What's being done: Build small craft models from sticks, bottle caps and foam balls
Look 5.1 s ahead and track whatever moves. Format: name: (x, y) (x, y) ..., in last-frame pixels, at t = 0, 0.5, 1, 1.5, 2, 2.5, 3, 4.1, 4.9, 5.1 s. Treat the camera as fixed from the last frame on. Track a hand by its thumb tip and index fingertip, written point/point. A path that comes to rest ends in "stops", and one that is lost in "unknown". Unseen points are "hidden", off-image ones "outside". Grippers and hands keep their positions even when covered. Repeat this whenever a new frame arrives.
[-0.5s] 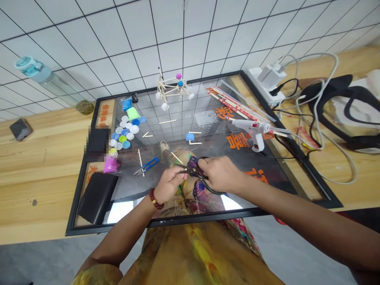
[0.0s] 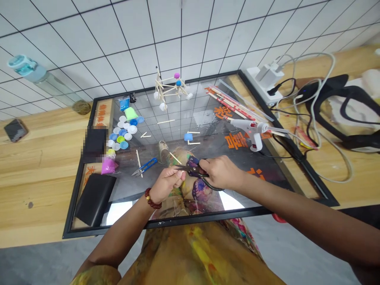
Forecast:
black scissors: (197, 172) (200, 170) (195, 168) (199, 161) (192, 164) (192, 167) (192, 168) (181, 180) stops
short wooden stick: hidden (179, 168) (177, 166) (171, 160) (168, 163) (168, 164) (170, 163) hidden (191, 142) (207, 137)
left hand: (184, 170)/(183, 180) (180, 168)/(185, 167) (179, 167)/(182, 177) (172, 162)/(177, 162) (174, 164)/(176, 163) (174, 164)/(178, 169) (173, 165)/(177, 170) (145, 145)/(148, 162) (195, 143)/(190, 140) (185, 135)/(184, 131)
right hand: (204, 172)/(204, 170) (197, 171)/(207, 170) (191, 171)/(201, 169) (198, 165)/(202, 164) (194, 168)/(198, 165) (193, 172)/(197, 170) (193, 174)/(196, 170) (180, 172)/(183, 172) (189, 148)/(189, 148) (203, 142)/(204, 141)

